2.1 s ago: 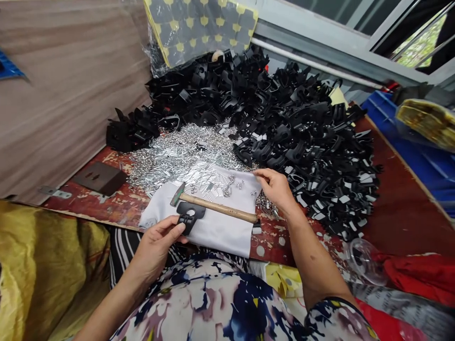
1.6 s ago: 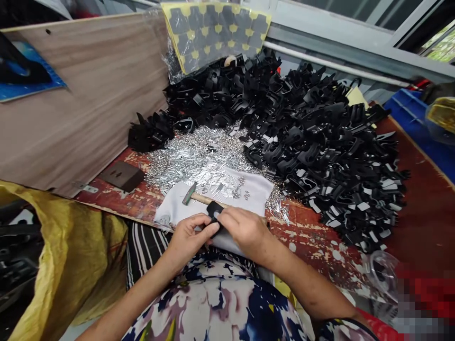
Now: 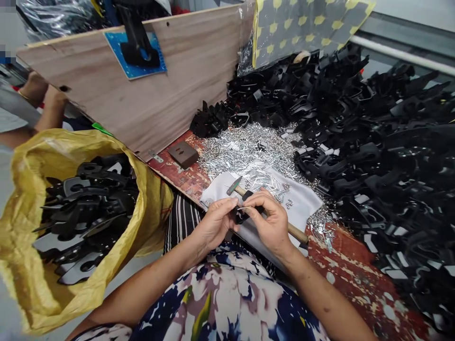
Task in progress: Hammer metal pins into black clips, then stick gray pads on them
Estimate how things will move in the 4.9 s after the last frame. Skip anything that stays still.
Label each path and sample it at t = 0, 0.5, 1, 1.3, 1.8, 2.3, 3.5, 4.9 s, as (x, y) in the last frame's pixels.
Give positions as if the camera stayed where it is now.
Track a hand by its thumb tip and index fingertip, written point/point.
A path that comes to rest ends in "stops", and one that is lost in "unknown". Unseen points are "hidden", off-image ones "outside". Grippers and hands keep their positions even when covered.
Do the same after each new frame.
small hammer with wooden handle and green head: (260, 206) (260, 206) (260, 206) (257, 208) (252, 225) (257, 211) (266, 206) (266, 206)
black plastic clip: (242, 208) (236, 204) (226, 221) (220, 223) (221, 226) (214, 216) (285, 172) hidden
left hand: (240, 200)/(240, 208) (236, 200)/(233, 210) (229, 224)/(223, 213) (217, 212)/(220, 213) (217, 209)/(226, 213) (208, 201)/(214, 204) (220, 201)/(223, 203) (252, 205)/(247, 205)
right hand: (246, 206)/(244, 210) (239, 214)/(234, 220) (244, 219)/(240, 221) (275, 223)/(280, 225) (285, 250)/(275, 230) (275, 231)/(270, 214) (296, 183)/(294, 187) (317, 234)/(309, 220)

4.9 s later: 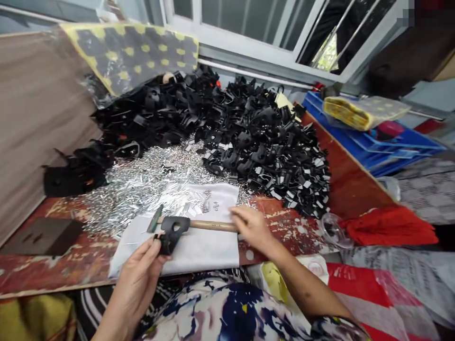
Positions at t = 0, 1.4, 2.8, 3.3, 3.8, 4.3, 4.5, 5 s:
black plastic clip: (172, 233) (172, 248) (178, 243) (174, 248) (174, 247) (102, 294) (86, 298) (110, 276)
small black clip lever: hidden (223, 232) (176, 252) (173, 255) hidden hidden hidden hidden
left hand: (165, 239)/(168, 239) (163, 253)/(166, 255) (176, 254)/(179, 257) (174, 255)/(175, 259) (183, 252)/(174, 272) (93, 307)/(96, 319) (63, 320)/(84, 313) (100, 276)/(120, 274)
right hand: (236, 219)/(227, 212) (234, 233)/(218, 228) (200, 223)/(191, 224) (216, 194)/(211, 196) (184, 249)/(168, 253) (126, 246)/(128, 251) (128, 235)/(124, 243) (118, 281)/(106, 292)

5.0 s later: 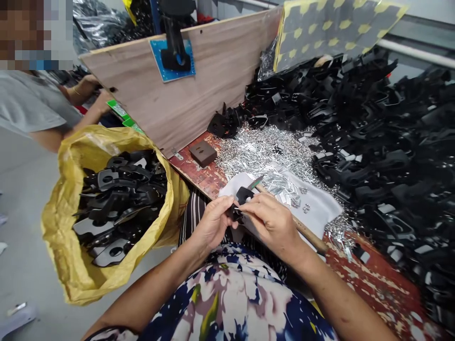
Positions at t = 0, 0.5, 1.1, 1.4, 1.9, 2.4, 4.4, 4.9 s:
small hammer with wooden handle and green head: (284, 212) (284, 212) (279, 210) (300, 224) (275, 235) (306, 221) stops
black plastic clip: (240, 203) (242, 196) (239, 226) (241, 226) (243, 230) (254, 222) hidden hidden
plastic-wrapped pack of yellow sheets with gray pads: (336, 32) (336, 32) (336, 32) (336, 32) (336, 32) (336, 32) (318, 62) (323, 75)
left hand: (238, 198)/(239, 205) (242, 201)/(234, 210) (237, 212)/(239, 212) (240, 209)/(244, 218) (237, 209)/(239, 222) (254, 203)/(251, 203) unknown
right hand: (246, 210)/(237, 210) (237, 211)/(233, 217) (289, 223)/(296, 223) (316, 252)/(313, 229) (294, 256)/(285, 234) (254, 243)/(252, 229) (259, 110)/(257, 107) (300, 126)/(292, 120)

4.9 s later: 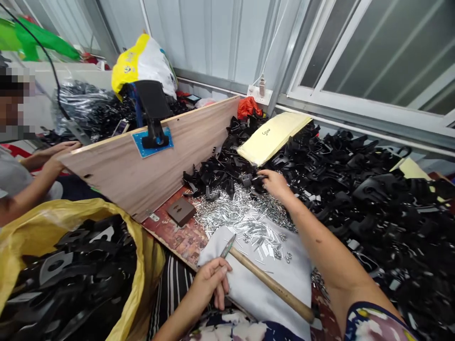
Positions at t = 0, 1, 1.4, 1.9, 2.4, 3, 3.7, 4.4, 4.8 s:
black plastic clip: hidden (240, 192) (238, 261) (255, 286) (269, 280) (274, 284) (264, 275) (261, 278) (253, 276)
small black clip lever: hidden hidden hidden hidden (366, 290) (274, 295) (261, 285) (258, 288) hidden
left hand: (229, 265)/(229, 272) (228, 268)/(228, 274) (230, 257)/(227, 241) (251, 286)/(245, 279) (270, 289)/(265, 291) (281, 296)/(280, 297) (264, 287)/(262, 288) (261, 290)/(258, 295) (263, 303)/(252, 307)
right hand: (266, 177)/(259, 172) (241, 194)/(233, 194) (248, 260)/(245, 260) (316, 284)/(306, 274) (361, 293)/(347, 281) (280, 281)/(270, 275) (297, 260)/(288, 256) (300, 249)/(295, 248) (275, 288)/(274, 284)

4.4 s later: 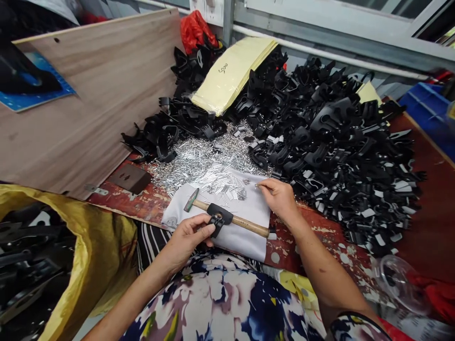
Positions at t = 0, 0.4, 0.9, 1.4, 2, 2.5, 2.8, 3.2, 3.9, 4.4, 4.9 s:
black plastic clip: (218, 218) (213, 217) (217, 216) (208, 220) (206, 215) (206, 215) (204, 216) (187, 237) (197, 236) (195, 232) (291, 127)
left hand: (217, 227)/(217, 231) (219, 235)/(209, 240) (217, 228)/(211, 241) (199, 227)/(190, 240) (189, 214)/(195, 224) (185, 216)/(194, 220) (187, 217)/(191, 224) (167, 233)/(175, 230) (177, 224)/(188, 230) (160, 225)/(175, 213) (177, 211)/(191, 209)
right hand: (259, 187)/(255, 187) (230, 222)/(230, 219) (216, 229)/(215, 227) (232, 210)/(231, 217) (205, 221)/(206, 222) (197, 224)/(192, 231) (193, 227)/(190, 238) (228, 220)/(231, 218) (240, 237)/(225, 222) (216, 230)/(211, 217) (272, 145)/(258, 142)

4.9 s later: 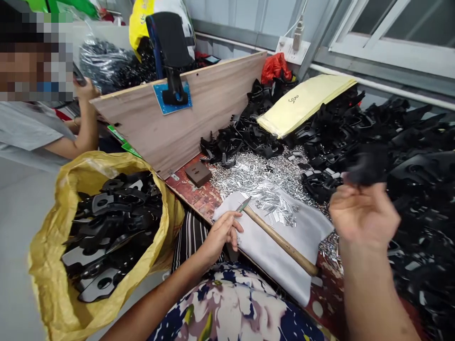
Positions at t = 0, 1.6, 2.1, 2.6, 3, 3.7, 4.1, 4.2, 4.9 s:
black plastic clip: (366, 168) (306, 161) stops
black plastic clip: hidden hidden (239, 218) (258, 239) (278, 268) (284, 261) (252, 241) (250, 243) (260, 238)
small black clip lever: hidden hidden hidden (370, 291) (372, 302) (281, 269) (248, 249) (246, 250) hidden
right hand: (354, 184)/(335, 177) (404, 310)/(418, 304) (367, 269)/(359, 255) (374, 297)/(368, 285) (371, 295)/(366, 289) (286, 268)/(278, 256) (266, 217)/(259, 217) (262, 208)/(260, 212) (271, 243)/(269, 245)

